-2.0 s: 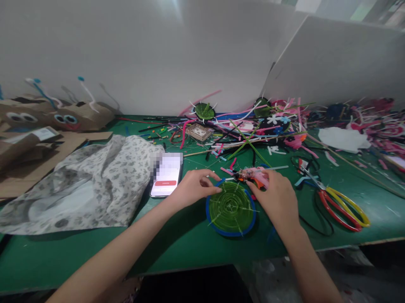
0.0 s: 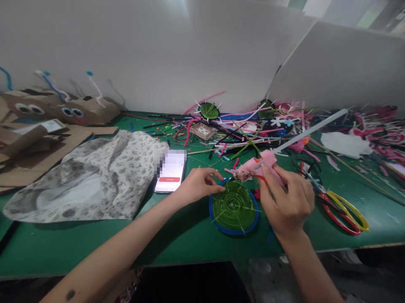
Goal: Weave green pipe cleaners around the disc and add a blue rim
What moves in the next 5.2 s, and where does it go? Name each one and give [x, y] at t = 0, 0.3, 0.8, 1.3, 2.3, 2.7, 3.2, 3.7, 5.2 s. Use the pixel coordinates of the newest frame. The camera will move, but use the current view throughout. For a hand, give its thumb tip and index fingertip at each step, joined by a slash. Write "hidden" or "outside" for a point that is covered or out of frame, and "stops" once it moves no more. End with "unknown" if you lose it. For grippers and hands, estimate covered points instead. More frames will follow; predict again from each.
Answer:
green woven pipe cleaner disc with blue rim: [234, 207] [235, 207] [235, 207] [234, 207] [234, 209] [225, 199] stops
pink hot glue gun: [261, 167] [258, 168] [259, 167] [263, 166] [269, 179] stops
left hand: [226, 190]/[223, 184] [226, 190]/[223, 184] [224, 190]/[223, 184] [225, 189]/[224, 182] [224, 189]/[224, 185] [216, 182]/[218, 177] [212, 184]/[215, 179] stops
right hand: [265, 179]/[262, 168] [262, 179]/[258, 168] [263, 179]/[260, 168] [266, 178]/[266, 168] [256, 195]/[258, 190] [256, 179]/[252, 179] [269, 158]/[267, 160] [230, 171]/[227, 167] [229, 175]/[232, 173]

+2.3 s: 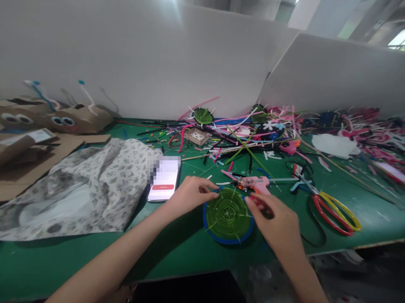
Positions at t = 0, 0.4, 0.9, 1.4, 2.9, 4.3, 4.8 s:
green woven pipe cleaner disc with blue rim: [228, 215] [219, 206] [217, 207] [217, 206] [218, 209] [218, 213] [219, 213]
left hand: [218, 195]/[219, 191] [210, 188]/[212, 183] [206, 190]/[209, 185] [206, 191]/[210, 185] [206, 192]/[210, 188] stops
right hand: [250, 199]/[252, 194] [250, 183]/[246, 184] [262, 161]/[261, 163] [223, 176]/[220, 172] [222, 181]/[225, 178] [228, 192]/[231, 182] [228, 191]/[227, 188]

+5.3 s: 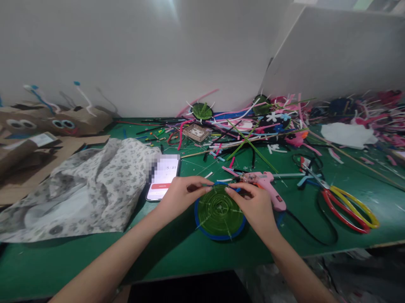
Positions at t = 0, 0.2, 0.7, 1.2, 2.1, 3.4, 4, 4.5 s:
green woven pipe cleaner disc with blue rim: [220, 212] [221, 213] [221, 220] stops
left hand: [210, 188]/[213, 185] [211, 190]/[213, 186] [212, 194]/[216, 192] [211, 195]/[216, 192] [211, 195]/[218, 193] [213, 191]/[215, 188] [213, 196]/[219, 189] [214, 194]/[217, 189]
right hand: [229, 189]/[229, 189] [229, 188]/[232, 180] [228, 188]/[227, 190] [229, 189]/[228, 193] [229, 194]/[225, 190] [225, 192]/[220, 190] stops

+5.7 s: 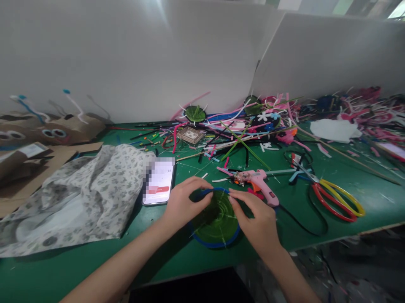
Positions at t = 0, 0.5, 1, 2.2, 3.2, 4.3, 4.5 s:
green woven pipe cleaner disc with blue rim: [216, 219] [215, 219] [215, 220] [215, 219] [212, 224] [215, 225] [215, 227]
scissors with red and yellow handles: [328, 193] [328, 193] [326, 190] [353, 198] [267, 209] [288, 170] [280, 172]
left hand: [209, 194]/[214, 190] [209, 193]/[212, 190] [211, 196]/[212, 191] [210, 196]/[209, 190] [214, 202]/[213, 195] stops
right hand: [234, 201]/[229, 197] [230, 207]/[226, 196] [322, 194]/[331, 188] [330, 204]/[342, 207] [263, 216]/[272, 199] [280, 174]/[294, 164] [272, 173]/[273, 169]

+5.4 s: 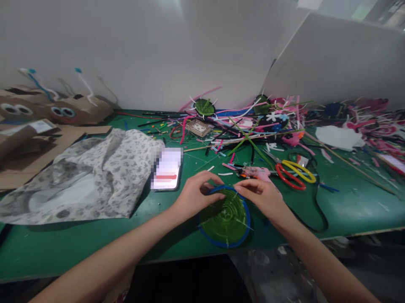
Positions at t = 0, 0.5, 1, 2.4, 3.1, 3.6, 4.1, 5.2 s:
green woven pipe cleaner disc with blue rim: [225, 216] [224, 216] [225, 217] [226, 217] [226, 217] [226, 217] [223, 212] [222, 204]
pink hot glue gun: [259, 174] [259, 174] [259, 174] [259, 174] [259, 174] [259, 174] [263, 176] [262, 183]
left hand: [223, 195]/[222, 186] [222, 195]/[222, 185] [223, 195]/[225, 186] [222, 196]/[227, 191] [221, 195]/[226, 193] [220, 196]/[226, 193] [218, 192]/[221, 186] [214, 186]/[217, 181]
right hand: [236, 188]/[233, 187] [237, 195]/[235, 190] [241, 195]/[249, 188] [258, 200]/[262, 198] [243, 193]/[241, 189] [323, 187]/[319, 181] [260, 181]/[272, 170] [261, 189]/[268, 180]

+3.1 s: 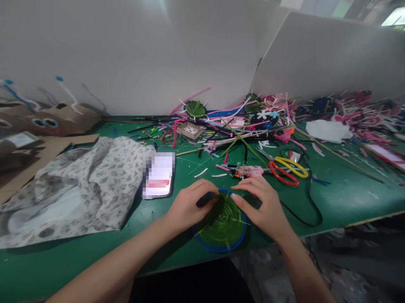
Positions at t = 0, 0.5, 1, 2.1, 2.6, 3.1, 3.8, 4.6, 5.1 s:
green woven pipe cleaner disc with blue rim: [220, 221] [221, 221] [217, 215] [216, 207] stops
pink hot glue gun: [254, 173] [254, 173] [256, 176] [254, 183] [254, 184] [255, 184] [256, 185] [254, 184] [259, 187]
left hand: [215, 199]/[220, 195] [214, 199]/[219, 196] [211, 195]/[214, 189] [208, 190]/[210, 184] [208, 190]/[210, 185] stops
right hand: [236, 195]/[235, 190] [313, 183]/[309, 177] [254, 180]/[265, 168] [255, 188]/[261, 178] [256, 188]/[262, 181] [257, 189]/[262, 184] [258, 190]/[263, 187] [254, 190]/[259, 185] [237, 187]/[229, 172]

